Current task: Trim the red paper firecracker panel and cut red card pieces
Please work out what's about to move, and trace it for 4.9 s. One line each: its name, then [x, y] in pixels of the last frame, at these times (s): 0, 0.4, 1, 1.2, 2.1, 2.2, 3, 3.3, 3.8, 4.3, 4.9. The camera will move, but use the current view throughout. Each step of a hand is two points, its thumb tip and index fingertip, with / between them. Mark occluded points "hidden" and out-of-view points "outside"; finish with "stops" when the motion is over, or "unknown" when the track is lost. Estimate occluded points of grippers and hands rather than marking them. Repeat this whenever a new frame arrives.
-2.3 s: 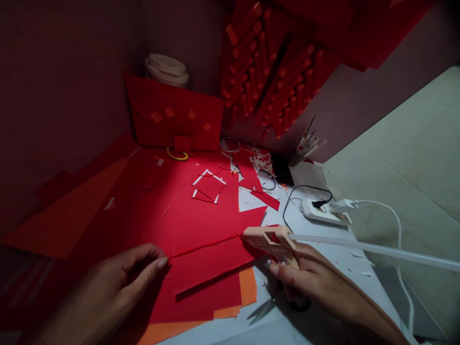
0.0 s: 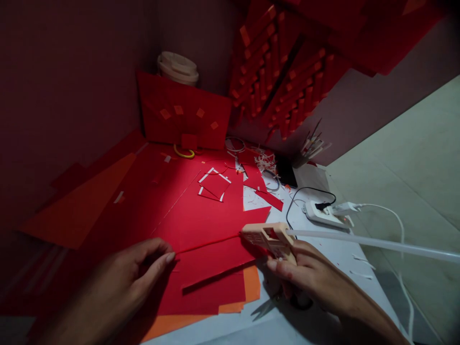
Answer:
cream hot glue gun: [272, 240] [272, 240] [272, 242] [270, 243] [269, 245] [271, 245] [263, 239] [264, 238] [263, 239] [263, 242] [261, 245]
right hand: [269, 266]/[250, 239] [268, 262]/[251, 241] [268, 267]/[250, 233] [268, 270]/[249, 241] [268, 271]/[247, 249] [270, 271]/[251, 254] [261, 267]/[255, 269] [261, 268]/[255, 268] [260, 267]/[250, 263] [260, 270]/[245, 251] [260, 273]/[239, 245]

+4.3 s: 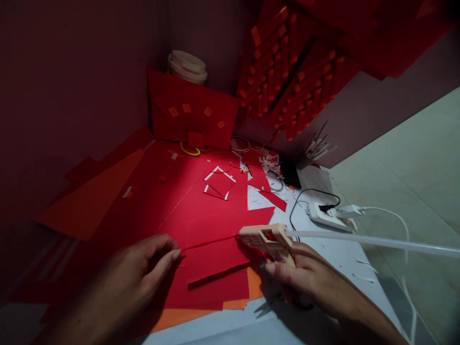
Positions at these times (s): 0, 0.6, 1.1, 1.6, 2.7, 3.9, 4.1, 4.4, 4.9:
cream hot glue gun: [269, 241] [267, 243] [274, 245] [262, 239] [260, 242] [258, 248] [264, 246] [259, 240] [255, 242]
right hand: [265, 268]/[250, 249] [266, 270]/[244, 243] [268, 274]/[248, 250] [258, 271]/[241, 243] [257, 274]/[240, 243] [258, 282]/[237, 254] [259, 276]/[241, 246] [255, 272]/[241, 264] [252, 276]/[242, 272]

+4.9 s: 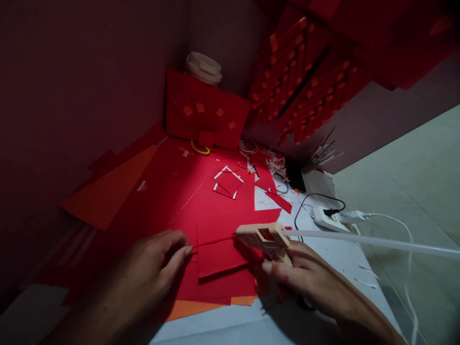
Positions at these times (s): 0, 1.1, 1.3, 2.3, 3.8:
right hand: [264, 272]/[253, 267] [264, 274]/[250, 262] [265, 276]/[249, 252] [265, 280]/[243, 250] [260, 273]/[255, 274]

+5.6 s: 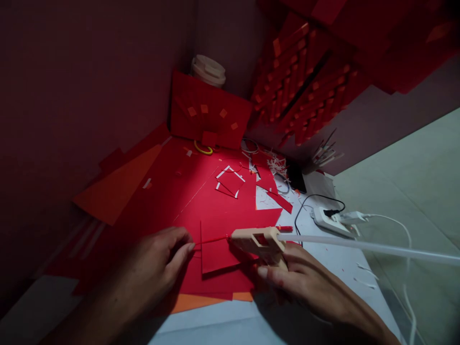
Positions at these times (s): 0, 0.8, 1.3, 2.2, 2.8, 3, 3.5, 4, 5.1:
cream hot glue gun: [261, 243] [259, 245] [259, 239] [254, 240] [254, 242] [253, 244] [255, 246] [253, 248] [248, 243]
right hand: [262, 277]/[241, 255] [261, 279]/[237, 247] [258, 274]/[242, 266] [251, 271]/[231, 244] [252, 274]/[232, 250] [253, 276]/[242, 271] [252, 278]/[234, 262] [253, 284]/[229, 248] [247, 278]/[246, 278]

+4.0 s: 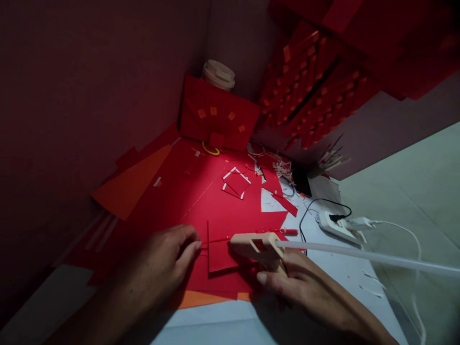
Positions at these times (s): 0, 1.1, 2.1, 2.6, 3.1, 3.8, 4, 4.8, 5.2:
cream hot glue gun: [260, 248] [255, 243] [255, 244] [256, 248] [254, 250] [254, 252] [253, 251] [250, 245] [250, 246]
right hand: [259, 283]/[236, 247] [254, 278]/[252, 278] [251, 277]/[246, 274] [253, 282]/[235, 256] [255, 287]/[232, 257] [252, 283]/[236, 273] unknown

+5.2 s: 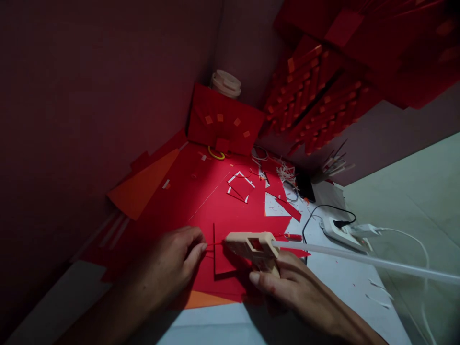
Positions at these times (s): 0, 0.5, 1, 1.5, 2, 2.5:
right hand: [251, 282]/[241, 273] [251, 284]/[242, 277] [253, 285]/[239, 269] [258, 294]/[241, 269] [252, 287]/[238, 274] [252, 284]/[240, 277]

